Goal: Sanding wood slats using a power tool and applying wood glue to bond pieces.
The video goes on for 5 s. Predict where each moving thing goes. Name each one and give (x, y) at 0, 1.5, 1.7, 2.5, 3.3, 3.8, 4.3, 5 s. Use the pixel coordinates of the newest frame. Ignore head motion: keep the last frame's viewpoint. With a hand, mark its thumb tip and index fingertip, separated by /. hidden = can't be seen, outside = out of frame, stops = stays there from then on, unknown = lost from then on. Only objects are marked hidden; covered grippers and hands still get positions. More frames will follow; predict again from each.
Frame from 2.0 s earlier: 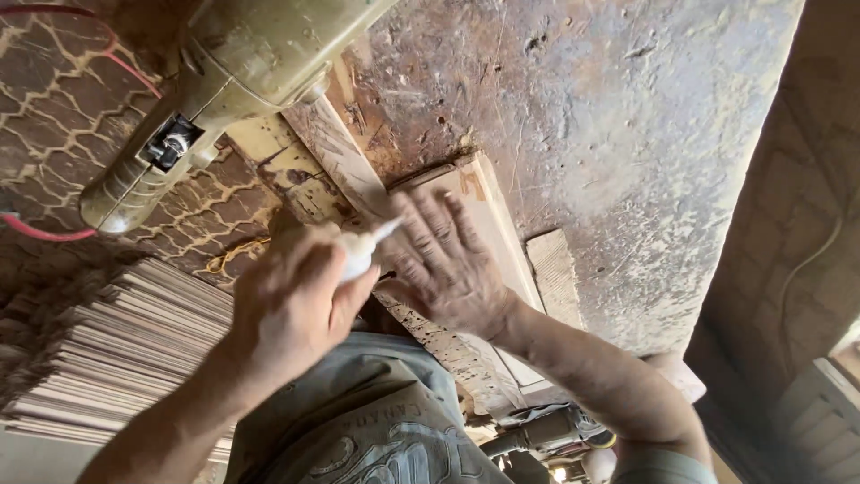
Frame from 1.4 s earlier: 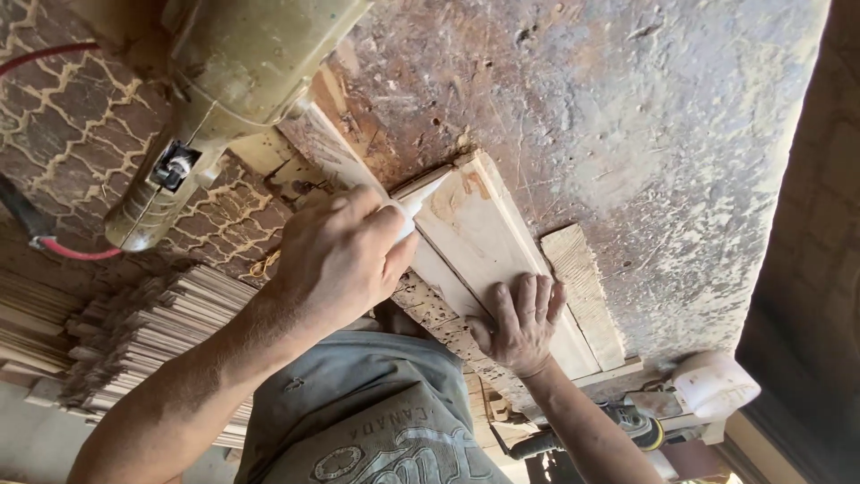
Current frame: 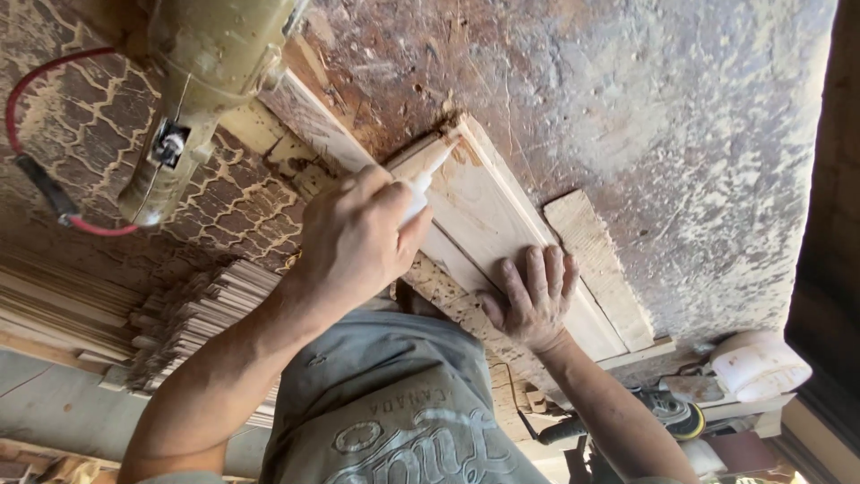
small white glue bottle: (413, 198) (589, 397) stops
olive-green disc sander: (204, 74) (306, 58) (348, 236) (302, 303) (452, 274) (452, 267) (429, 257) (451, 274)
pale wood slat: (504, 235) (579, 408) (579, 408) (579, 408) (562, 347) (558, 331) (574, 331) (552, 333)
left hand: (416, 211)/(404, 207) (338, 152)/(317, 88) (342, 428)/(422, 327) (405, 450)/(343, 401) (440, 346)/(433, 300) (442, 342)/(433, 303) (441, 345)/(423, 290) (449, 354)/(438, 303)
right hand: (481, 294)/(502, 260) (487, 373)/(507, 361) (303, 458)/(312, 399) (348, 395)/(378, 352) (512, 368)/(555, 354) (510, 360)/(556, 345) (509, 360)/(554, 348) (508, 382)/(560, 379)

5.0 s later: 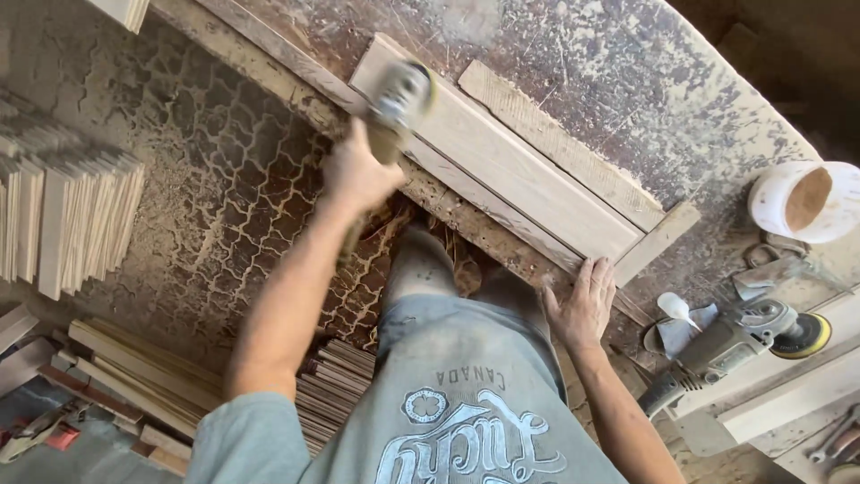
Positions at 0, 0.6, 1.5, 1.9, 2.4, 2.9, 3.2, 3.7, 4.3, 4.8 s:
olive-green disc sander: (388, 128) (522, 219) (432, 146) (540, 251) (331, 118) (547, 261) (478, 211) (252, 297) (281, 241) (288, 169)
pale wood slat: (497, 155) (491, 144) (491, 147) (482, 134) (488, 139) (476, 131) (481, 133) (476, 129) (422, 59) (447, 49)
left hand: (393, 170)/(369, 130) (503, 255)/(496, 207) (430, 186)/(404, 142) (506, 279)/(511, 246) (345, 155)/(313, 117) (513, 289)/(517, 253) (458, 251)/(450, 209) (280, 309)/(257, 300) (296, 266)/(276, 254) (296, 198)/(273, 185)
right hand: (542, 288)/(590, 258) (594, 281)/(617, 269) (617, 225)/(631, 223) (616, 218)/(629, 218) (620, 218)/(634, 219) (617, 211)/(627, 216) (573, 155)/(586, 146) (407, 100)/(443, 82) (354, 117)/(356, 61) (379, 110)/(377, 60)

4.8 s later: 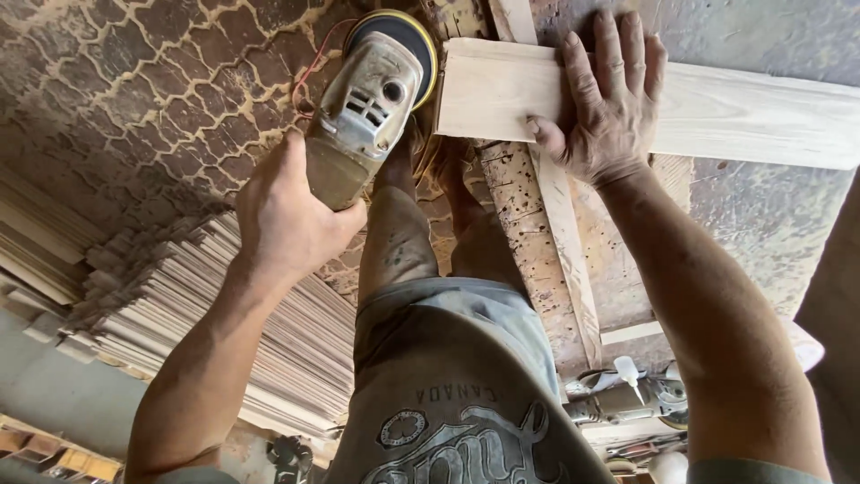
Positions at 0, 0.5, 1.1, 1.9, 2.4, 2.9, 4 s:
olive-green disc sander: (352, 134) (366, 127) stops
left hand: (349, 190)/(319, 154) (360, 181)/(333, 141) (366, 182)/(335, 140) (369, 191)/(340, 148) (380, 188)/(348, 147) (387, 189)/(352, 147) (393, 186)/(360, 130)

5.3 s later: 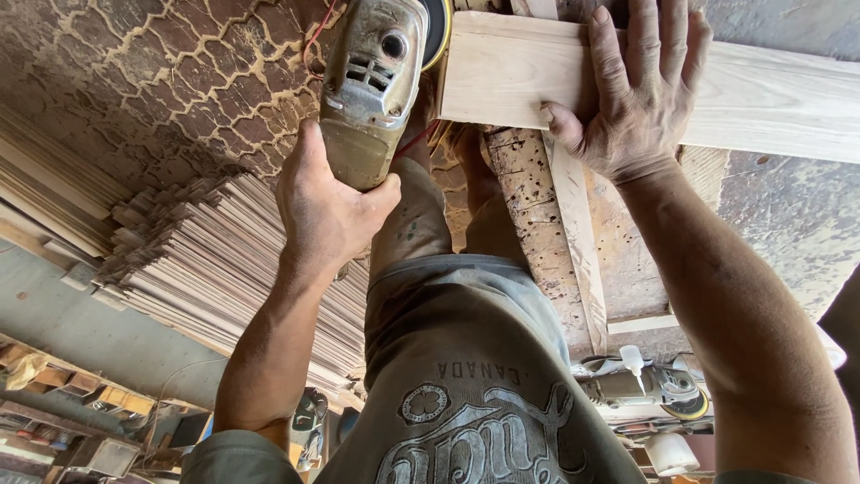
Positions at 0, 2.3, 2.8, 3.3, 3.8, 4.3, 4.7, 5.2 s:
olive-green disc sander: (365, 114) hidden hidden outside (287, 72) (248, 119) (155, 119) outside
pale wood slat: hidden outside outside (759, 481) (823, 386) (700, 72) (633, 69) (633, 69)
right hand: (539, 109)/(590, 10) (388, 88)/(387, 74) (662, 374)/(657, 377) (645, 404)/(638, 388) (711, 403)/(708, 377) (681, 234)/(656, 253) (564, 228)/(600, 192) (95, 315)/outside

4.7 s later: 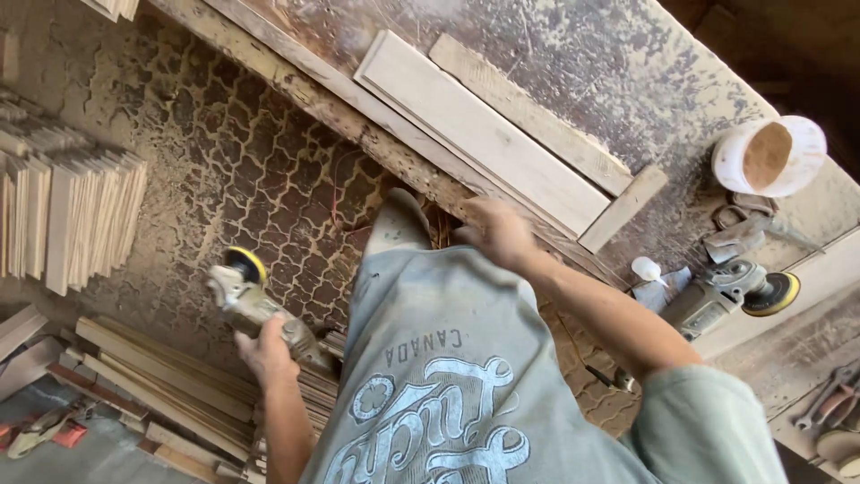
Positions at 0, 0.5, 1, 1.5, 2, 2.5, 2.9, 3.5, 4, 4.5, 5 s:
small white glue bottle: (646, 270) (646, 270) (646, 270) (646, 270) (646, 270) (646, 270) (651, 288) (533, 257) (507, 220) stops
olive-green disc sander: (262, 313) (13, 312) outside (227, 53) (245, 153) stops
left hand: (285, 313)/(254, 315) outside outside (240, 76)/(224, 44) (296, 108)/(285, 97) (380, 164)/(364, 139) (518, 251)/(519, 233) (570, 271)/(553, 259) (525, 225)/(517, 231) stops
right hand: (455, 240)/(457, 208) (189, 305)/(153, 268) (125, 271)/(104, 244) (447, 254)/(479, 239) (449, 248)/(486, 231) (528, 257)/(559, 249) (651, 285)/(679, 281) (756, 241)/(773, 220) (789, 195)/(778, 198) (803, 219)/(805, 227) (683, 209)/(684, 211)

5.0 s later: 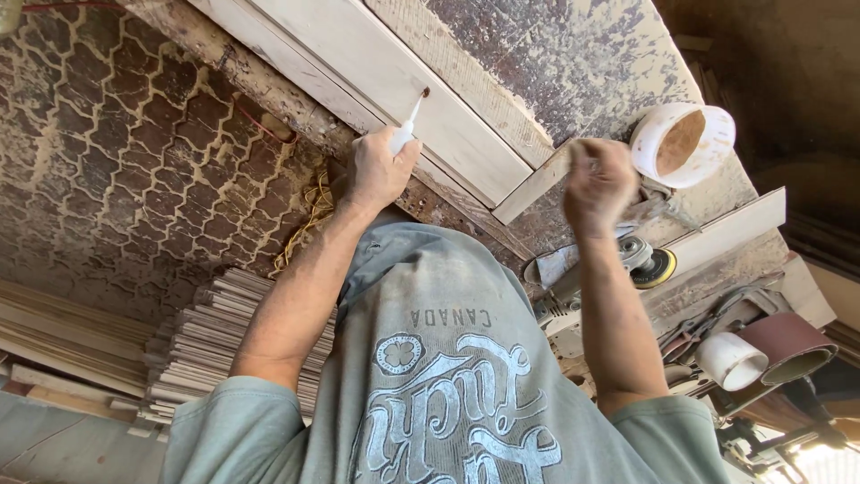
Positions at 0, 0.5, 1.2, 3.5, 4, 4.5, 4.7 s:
small white glue bottle: (400, 138) (381, 164) (367, 148) hidden hidden outside (349, 72)
pale wood slat: (392, 87) (392, 87) (394, 56) outside stops
folded sandpaper piece: (556, 265) (556, 265) (556, 265) (416, 90) (408, 86) (412, 108) (457, 145)
left hand: (412, 143)/(405, 151) (394, 159)/(374, 176) (399, 158)/(385, 158) unknown
right hand: (574, 144)/(574, 147) (439, 82)/(453, 94) (439, 158)/(468, 113) (416, 89)/(407, 54) (409, 79)/(405, 39) (411, 100)/(407, 66) (449, 149)/(452, 114)

